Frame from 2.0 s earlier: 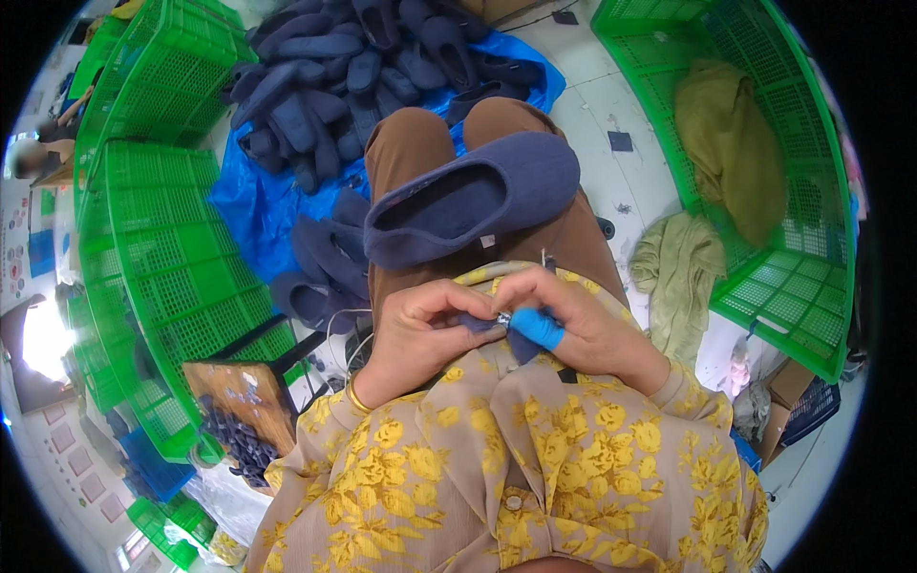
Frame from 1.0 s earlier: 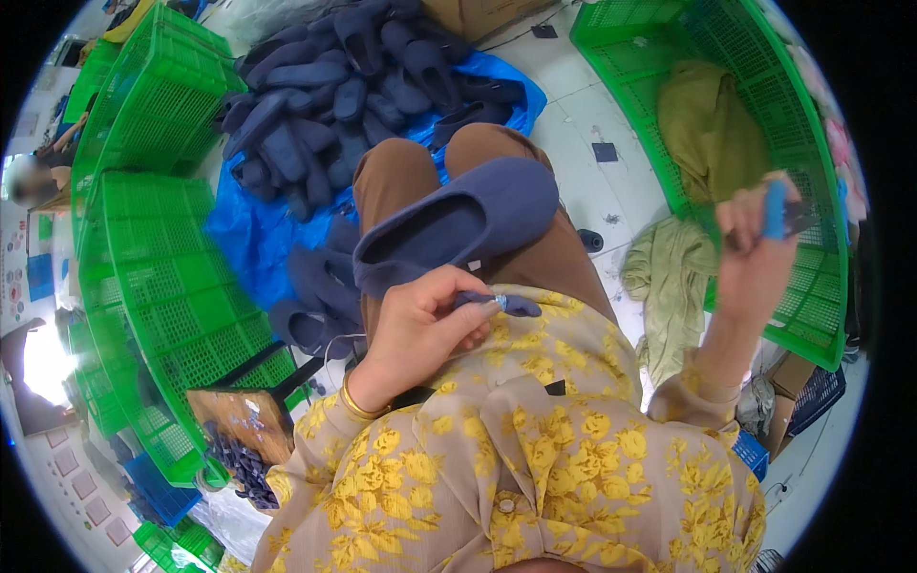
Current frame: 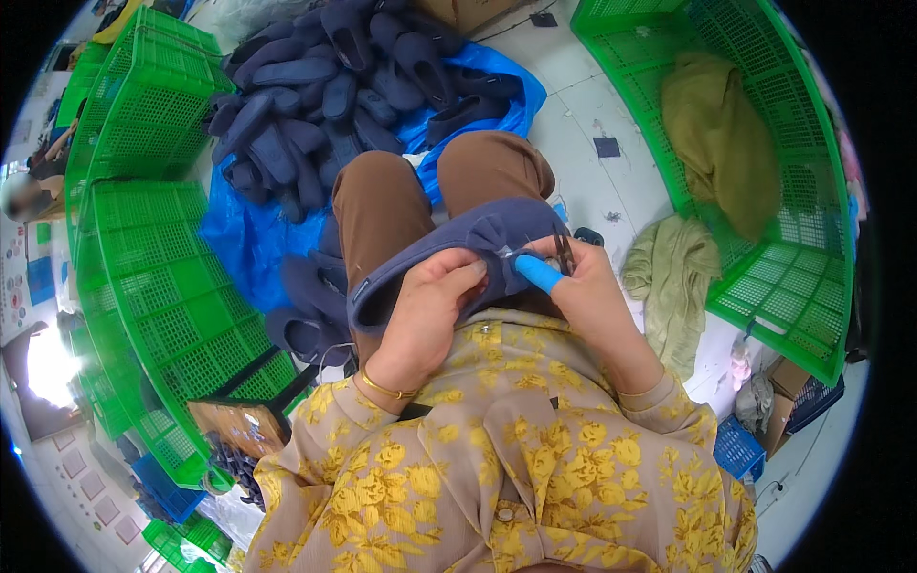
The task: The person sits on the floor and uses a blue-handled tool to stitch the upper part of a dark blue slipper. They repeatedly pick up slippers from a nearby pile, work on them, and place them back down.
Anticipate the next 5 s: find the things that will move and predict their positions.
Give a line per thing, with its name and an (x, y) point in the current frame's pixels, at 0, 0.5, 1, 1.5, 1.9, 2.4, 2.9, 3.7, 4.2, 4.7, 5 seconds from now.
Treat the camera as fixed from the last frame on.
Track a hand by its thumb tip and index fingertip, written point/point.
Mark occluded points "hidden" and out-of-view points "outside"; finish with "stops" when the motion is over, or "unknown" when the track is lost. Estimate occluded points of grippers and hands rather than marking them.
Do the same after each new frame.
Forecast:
dark blue slipper: (450, 252) (455, 251) (456, 249) (466, 250) (466, 249) (462, 249) (464, 250) (451, 247) (468, 250) stops
dark blue fabric bow: (502, 252) (503, 253) (499, 252) (491, 263) (489, 263) (488, 264) (491, 269) (494, 264) (496, 270) stops
black thread snips: (563, 254) (558, 266) (550, 271) (568, 270) (568, 270) (557, 267) (554, 271) (614, 194) (758, 201) (553, 295) (535, 302)
left hand: (479, 263)/(488, 262) (475, 261)/(482, 262) (499, 250)/(489, 266) (490, 259)/(490, 266) (484, 261)/(493, 254) (479, 265)/(491, 255) (482, 268)/(493, 259) (489, 265)/(491, 264) (495, 268)/(498, 274) (494, 271)/(496, 273) (493, 276)/(490, 276)
right hand: (523, 263)/(522, 258) (520, 267)/(521, 265) (515, 275)/(517, 269) (530, 287)/(522, 275) (531, 299)/(515, 276) (524, 297)/(510, 267) (515, 294)/(517, 264) (573, 195)/(567, 189) (722, 196)/(707, 176) (552, 303)/(524, 269) (543, 302)/(526, 275)

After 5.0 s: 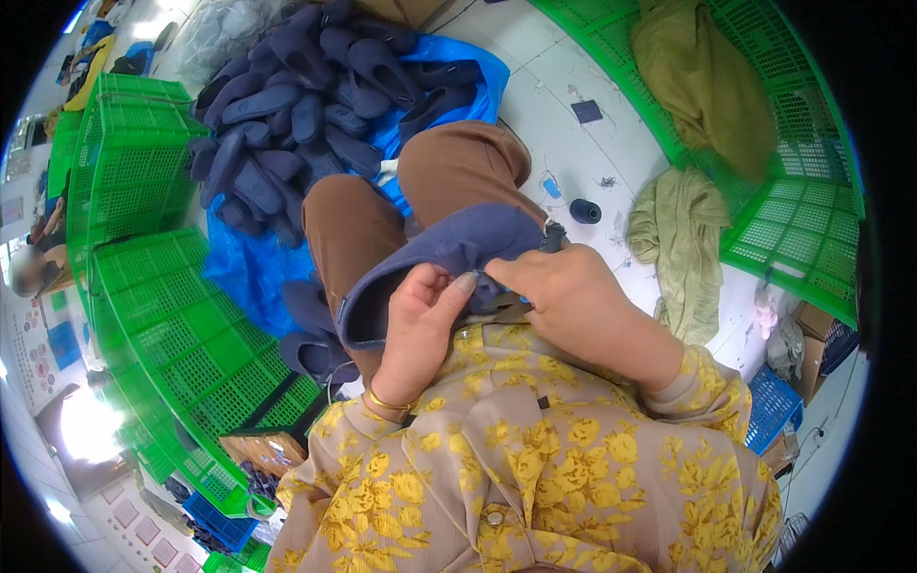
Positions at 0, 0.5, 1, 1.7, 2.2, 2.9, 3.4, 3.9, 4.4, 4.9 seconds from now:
dark blue slipper: (437, 259) (429, 261) (427, 260) (426, 261) (426, 261) (425, 263) (421, 262) stops
dark blue fabric bow: (476, 274) (483, 272) (488, 268) (497, 262) (498, 260) (492, 263) (494, 260) (488, 259) (493, 262) (472, 289)
black thread snips: (516, 298) (506, 292) (513, 268) (533, 244) (535, 239) (523, 250) (533, 237) (514, 249) (508, 230) (496, 219)
left hand: (469, 277)/(466, 278) (473, 283)/(459, 275) (471, 273)/(469, 273) (474, 265)/(484, 277) (470, 265)/(477, 274) (467, 268)/(467, 271) (468, 263)/(477, 269) (468, 263)/(480, 259) stops
right hand: (526, 296)/(501, 272) (520, 291)/(515, 281) (533, 263)/(498, 251) (544, 247)/(503, 243) (539, 246)/(508, 239) (547, 252)/(503, 244) (547, 242)/(503, 240) (533, 246)/(500, 234) (518, 241)/(481, 225) (485, 273)/(465, 269)

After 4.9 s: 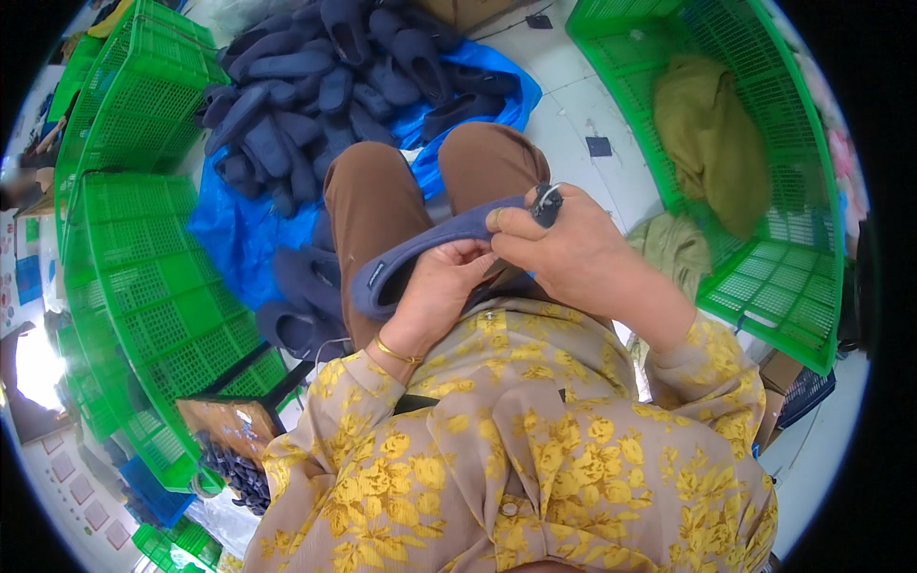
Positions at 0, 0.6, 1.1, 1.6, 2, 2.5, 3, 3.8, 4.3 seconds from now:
dark blue slipper: (447, 241) (408, 219) (392, 226) (418, 238) (432, 233) stops
dark blue fabric bow: (501, 274) (472, 301) (444, 306) (417, 311) (418, 315) (416, 322) (419, 323) (412, 321) (413, 317)
black thread snips: (545, 209) (512, 224) (617, 165) (482, 266) (480, 298) (482, 310) (469, 322) (455, 318) (442, 318)
sewing needle with thread: hidden hidden (538, 211) (428, 291) (432, 312) (430, 317) (429, 321) hidden hidden
left hand: (497, 251)/(509, 246) (453, 313)/(444, 281) (409, 325)/(410, 291) (410, 327)/(395, 308) (414, 329)/(404, 311) (410, 336)/(402, 318) (409, 335)/(403, 316) (411, 329)/(401, 313) (408, 326)/(401, 312)
right hand: (523, 257)/(507, 249) (459, 254)/(452, 243) (573, 161)/(553, 160) (462, 294)/(445, 285) (462, 318)/(448, 310) (487, 319)/(448, 310) (489, 324)/(444, 319) (469, 314)/(427, 315) (456, 319)/(428, 302)

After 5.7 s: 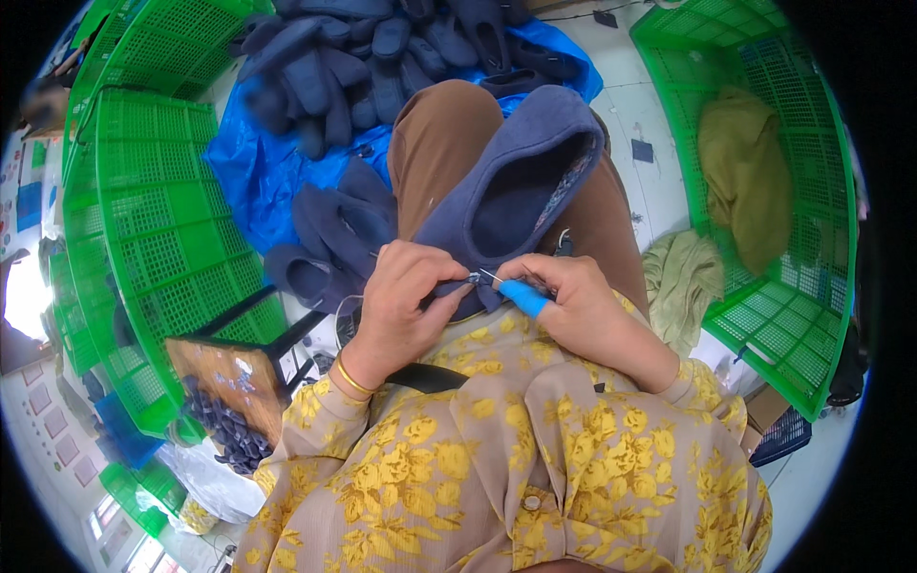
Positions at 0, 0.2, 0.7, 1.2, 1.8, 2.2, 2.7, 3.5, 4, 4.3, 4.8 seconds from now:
dark blue slipper: (504, 198) (504, 198) (507, 196) (497, 192) (497, 194) (493, 190) (504, 152) (499, 192) stops
black thread snips: (542, 281) (536, 284) (511, 272) (510, 273) (508, 284) (486, 269) (485, 226) (527, 283) (514, 281) (499, 275) (499, 285)
right hand: (516, 290)/(503, 279) (515, 293)/(498, 278) (513, 286)/(492, 270) (509, 278)/(481, 262) (514, 282)/(487, 267) (492, 272)/(476, 239) (459, 230)/(451, 225) (513, 296)/(493, 281) (520, 299)/(502, 291) (507, 293)/(499, 287) (508, 302)/(497, 287)

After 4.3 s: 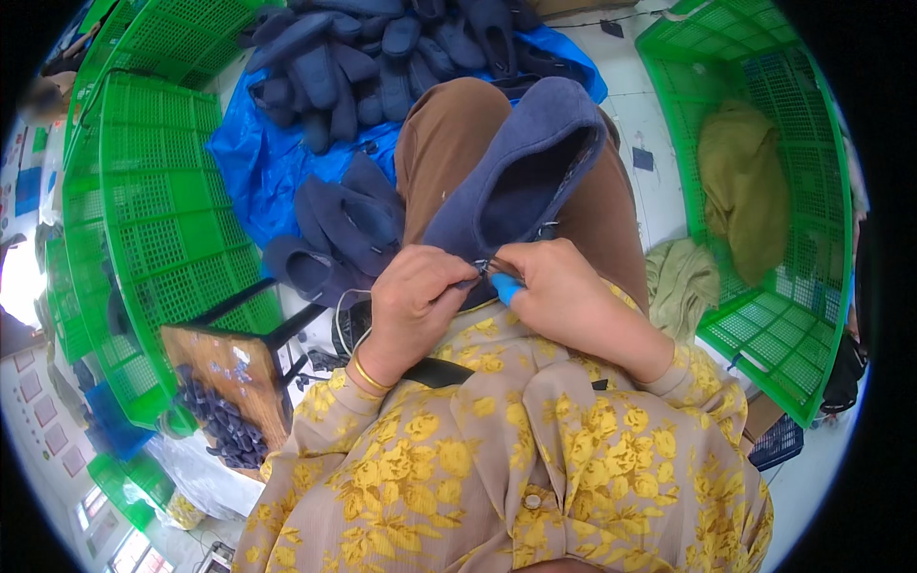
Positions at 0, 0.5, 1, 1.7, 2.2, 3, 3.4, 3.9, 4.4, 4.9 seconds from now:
dark blue slipper: (512, 188) (512, 187) (509, 189) (507, 182) (507, 181) (496, 176) (526, 167) (541, 198) (529, 210) (523, 215)
dark blue fabric bow: (481, 266) (480, 269) (483, 271) (484, 264) (486, 266) (490, 269) (490, 261) (562, 174) (554, 168) (552, 184)
black thread snips: (506, 269) (505, 280) (513, 287) (519, 265) (533, 241) (568, 183) (615, 224) (701, 228) (678, 287) (677, 284)
left hand: (463, 283)/(466, 274) (461, 289)/(468, 279) (463, 286)/(469, 274) (464, 289)/(474, 276) (464, 292)/(476, 280) (465, 291)/(474, 277) (473, 240)/(488, 230) (542, 209)/(536, 196) (542, 147)/(539, 148) (545, 158)/(531, 158)
right hand: (513, 287)/(505, 281) (513, 297)/(503, 282) (523, 298)/(506, 277) (504, 286)/(505, 258) (493, 275)/(480, 256) (515, 195)/(508, 185) (560, 231)/(549, 212) (667, 226)/(662, 214) (648, 282)/(645, 276) (646, 283)/(654, 278)

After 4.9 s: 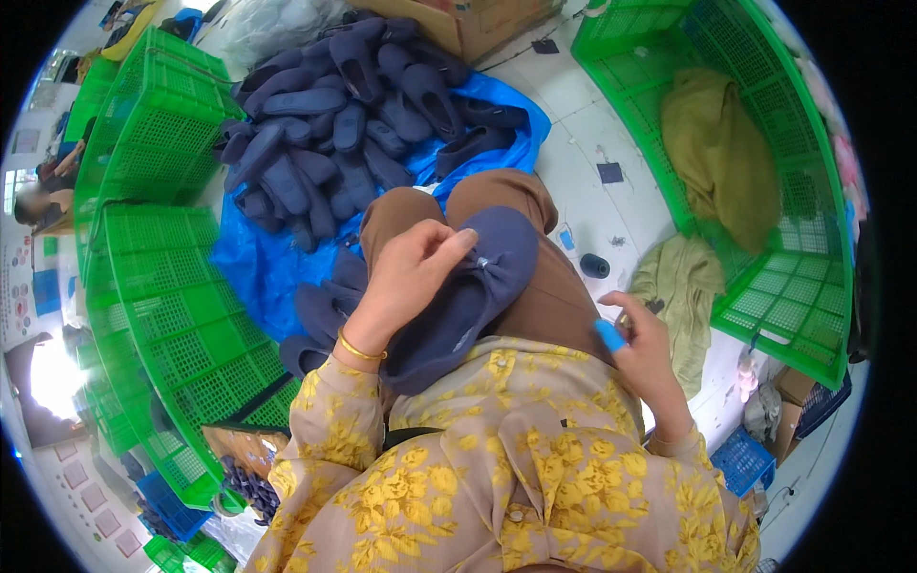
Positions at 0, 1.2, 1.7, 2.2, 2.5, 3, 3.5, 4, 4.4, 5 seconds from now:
dark blue slipper: (461, 301) (473, 295) (473, 299) (472, 299) (470, 299) (471, 302) (469, 306) (469, 303) (477, 298) (480, 295)
black thread snips: (640, 315) (654, 294) (548, 285) (532, 280) (544, 278) (538, 274) (533, 254) (550, 221) (723, 251) (504, 438)
left hand: (467, 245)/(460, 244) (477, 243)/(460, 239) (475, 252)/(473, 249) (473, 251)/(474, 252) (469, 251)/(473, 252) (473, 254)/(479, 256) (476, 259)/(482, 258) (479, 257)/(483, 250) (484, 252)/(481, 257) (490, 273)/(479, 277)
right hand: (607, 323)/(614, 316) (625, 276)/(626, 284) (526, 291)/(524, 285) (514, 288)/(505, 284) (515, 291)/(503, 283) (513, 291)/(502, 274) (490, 277)/(491, 248) (501, 244)/(498, 231) (658, 238)/(649, 232) (521, 465)/(454, 472)

